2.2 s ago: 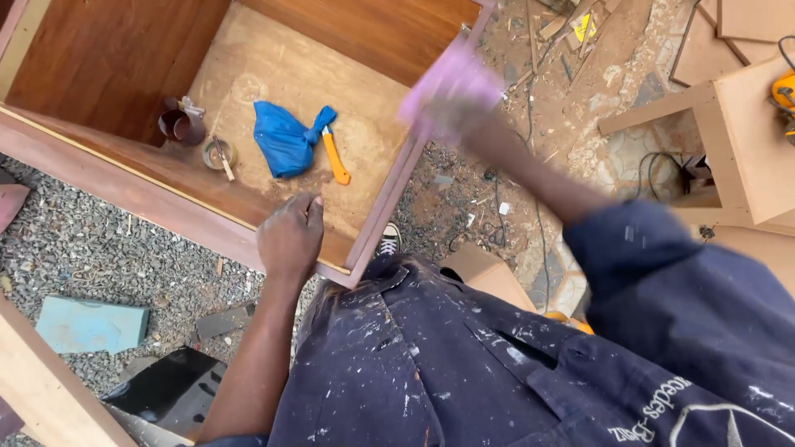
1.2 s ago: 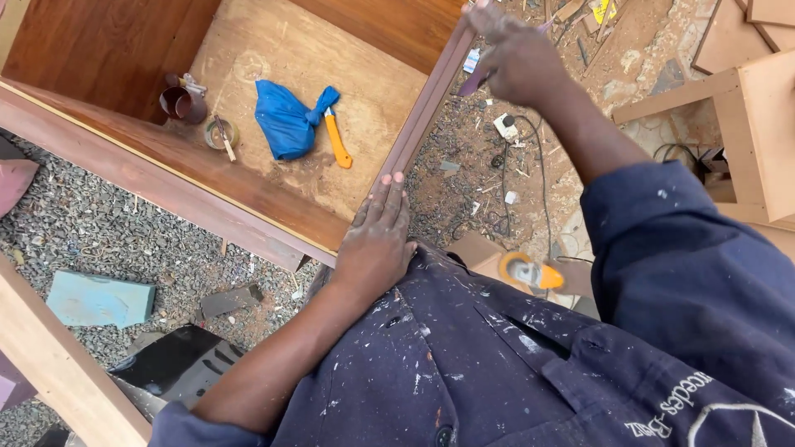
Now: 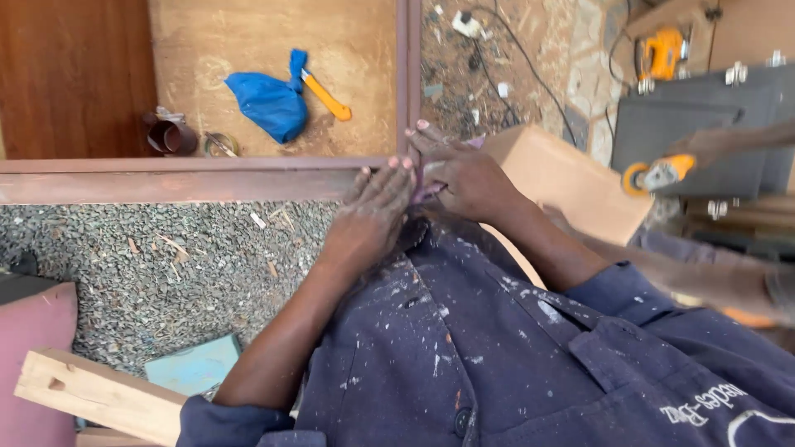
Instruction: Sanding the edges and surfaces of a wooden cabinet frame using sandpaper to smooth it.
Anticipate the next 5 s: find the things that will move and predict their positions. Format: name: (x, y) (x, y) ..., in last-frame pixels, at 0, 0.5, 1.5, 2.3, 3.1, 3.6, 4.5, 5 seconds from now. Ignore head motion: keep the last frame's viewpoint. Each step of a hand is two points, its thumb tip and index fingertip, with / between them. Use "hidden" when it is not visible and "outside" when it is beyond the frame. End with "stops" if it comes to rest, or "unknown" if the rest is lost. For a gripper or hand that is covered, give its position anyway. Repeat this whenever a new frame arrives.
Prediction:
purple-backed sandpaper sheet: (435, 178) (469, 156) (430, 43) (424, 167) (424, 172) (420, 178) (416, 173) (421, 167)
left hand: (406, 219)/(416, 177) (414, 194)/(426, 163) (362, 132)/(365, 125) (419, 156)/(407, 129) (421, 166)/(406, 142) (428, 159)/(402, 126) (430, 157)/(402, 110) (426, 145)/(406, 113)
right hand: (435, 188)/(421, 186) (470, 184)/(462, 157) (426, 84)/(400, 74) (421, 182)/(423, 157) (424, 182)/(422, 159) (418, 183)/(416, 164) (413, 179)/(414, 156) (415, 174)/(420, 153)

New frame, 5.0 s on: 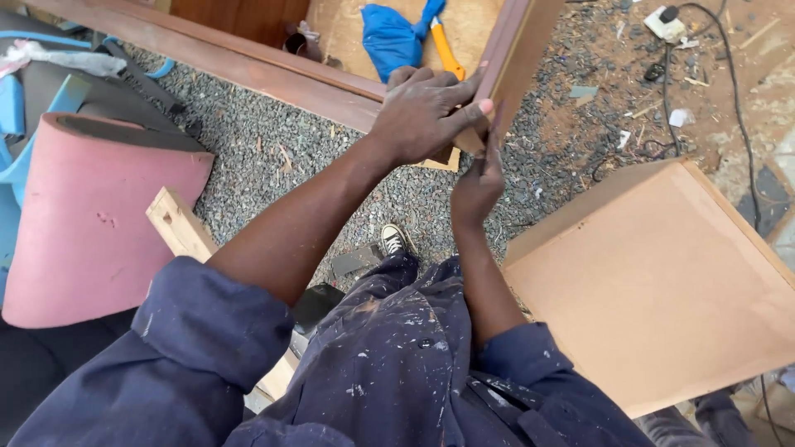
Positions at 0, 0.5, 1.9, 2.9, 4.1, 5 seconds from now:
purple-backed sandpaper sheet: (488, 145) (487, 157) (498, 155) (496, 159) (478, 141) (435, 106)
left hand: (487, 108)/(489, 68) (488, 120)/(488, 67) (489, 124)/(486, 29) (485, 125)/(488, 27) (492, 85)/(493, 62) (407, 55)/(433, 50)
right hand: (477, 150)/(494, 128) (478, 161)/(486, 138) (491, 168)/(495, 155) (492, 167)/(497, 157) (465, 165)/(483, 135) (433, 65)/(440, 71)

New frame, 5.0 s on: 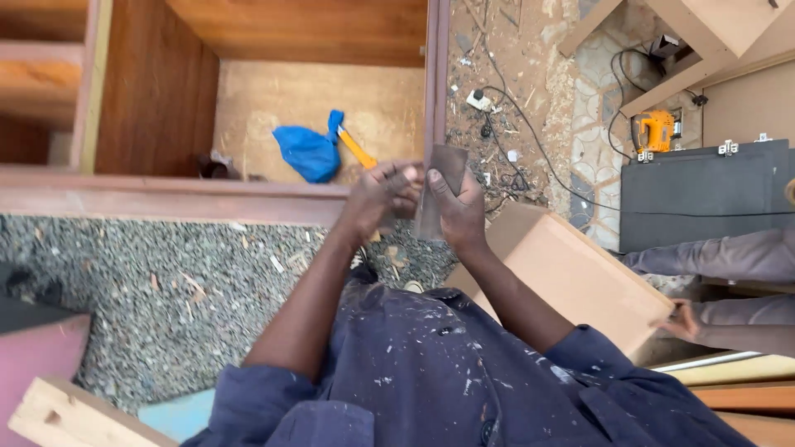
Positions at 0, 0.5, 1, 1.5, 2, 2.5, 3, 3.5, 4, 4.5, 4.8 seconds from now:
purple-backed sandpaper sheet: (440, 189) (415, 133) (411, 98) (421, 66) outside outside (423, 31) (423, 49) outside outside (430, 43)
left hand: (410, 162)/(414, 154) (408, 114)/(423, 129) (416, 78)/(413, 84) (431, 46)/(416, 64) outside outside/(425, 1) (434, 12)/(425, 46) (435, 25)/(423, 62) outside outside (440, 21)/(440, 47)
right hand: (436, 164)/(432, 167) (411, 97)/(407, 115) (422, 72)/(423, 78) (455, 19)/(457, 19) (448, 20)/(453, 25) outside outside/(443, 1) outside/(445, 0) outside/(444, 1) outside outside/(467, 2)

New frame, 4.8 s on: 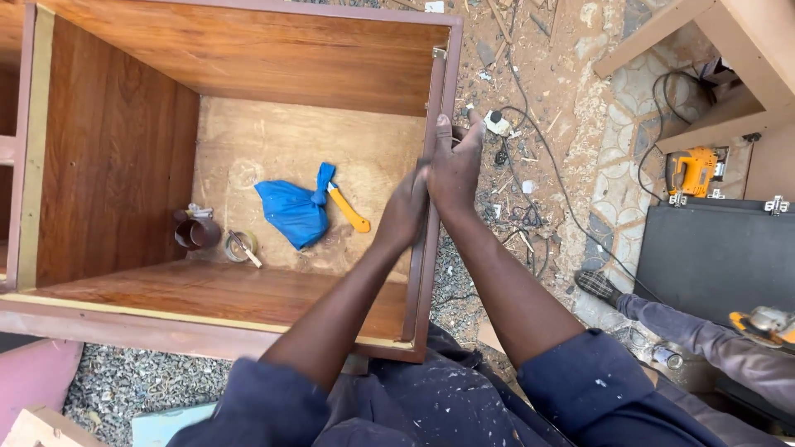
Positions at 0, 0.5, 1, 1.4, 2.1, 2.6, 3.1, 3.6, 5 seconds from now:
purple-backed sandpaper sheet: (422, 171) (423, 120) (422, 125) (406, 282) (362, 253) (381, 229) (356, 272) (398, 252) (386, 331)
left hand: (434, 159)/(436, 166) (438, 114)/(418, 131) (436, 130)/(421, 139) (418, 272)/(393, 273) (354, 269)/(364, 261) (409, 317)/(413, 299) (343, 296)/(337, 275) (315, 327)/(252, 345) (297, 338)/(270, 350)
right hand: (447, 119)/(474, 112) (447, 117)/(478, 110) (441, 152)/(453, 132) (438, 209)/(444, 186) (367, 278)/(367, 247) (367, 227)/(373, 224) (364, 296)/(351, 264) (415, 269)/(392, 248) (406, 345)/(394, 341)

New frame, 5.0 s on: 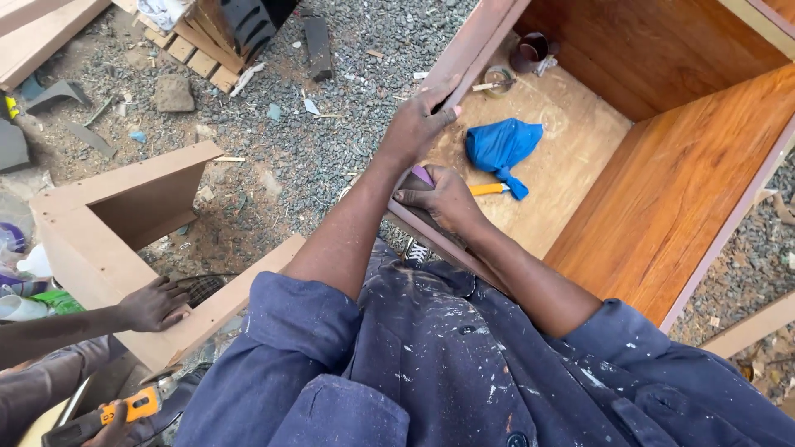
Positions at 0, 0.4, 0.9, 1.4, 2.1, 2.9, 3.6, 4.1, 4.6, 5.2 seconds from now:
purple-backed sandpaper sheet: (417, 184) (433, 196) (448, 210) (454, 209) (448, 209) (457, 213) (420, 183) (423, 187) (417, 183) (487, 236)
right hand: (397, 194)/(403, 185) (406, 209)/(423, 197) (422, 218)/(436, 210) (431, 215)/(450, 219) (426, 216)/(448, 221) (438, 224)/(454, 231) (399, 196)/(409, 185) (404, 205)/(419, 193) (397, 198)/(413, 193) (463, 244)/(483, 238)

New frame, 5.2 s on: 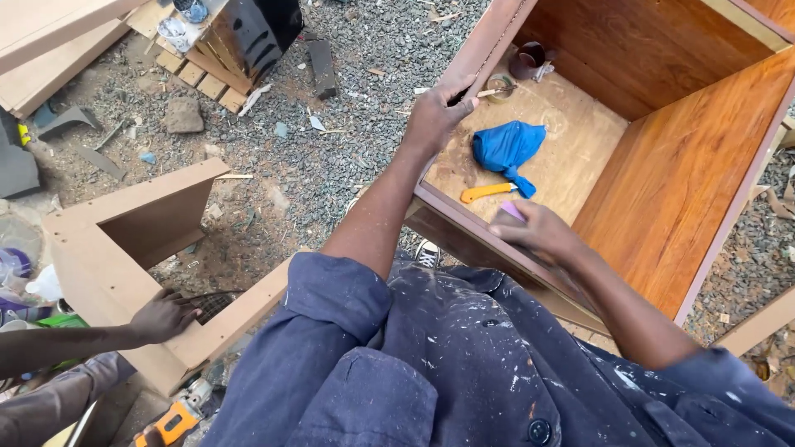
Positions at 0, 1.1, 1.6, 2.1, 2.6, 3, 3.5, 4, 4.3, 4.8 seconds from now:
purple-backed sandpaper sheet: (508, 220) (438, 175) (583, 263) (591, 260) (589, 272) (560, 258) (542, 250) (547, 243) (522, 245) (489, 248)
left hand: (478, 102)/(472, 79) (480, 102)/(471, 79) (507, 243)/(490, 234) (543, 269)/(513, 246) (464, 221)/(450, 216) (495, 243)/(490, 238) (443, 203)/(438, 181) (387, 188)/(395, 206) (431, 220)/(408, 203) (424, 228)/(393, 200)
right hand: (487, 228)/(504, 223) (424, 188)/(429, 181) (578, 257)/(586, 262) (593, 249)/(596, 255) (580, 269)/(583, 253) (560, 247)/(566, 240) (541, 255)/(552, 256) (539, 241)/(550, 241) (514, 243)/(524, 241) (482, 249)/(492, 243)

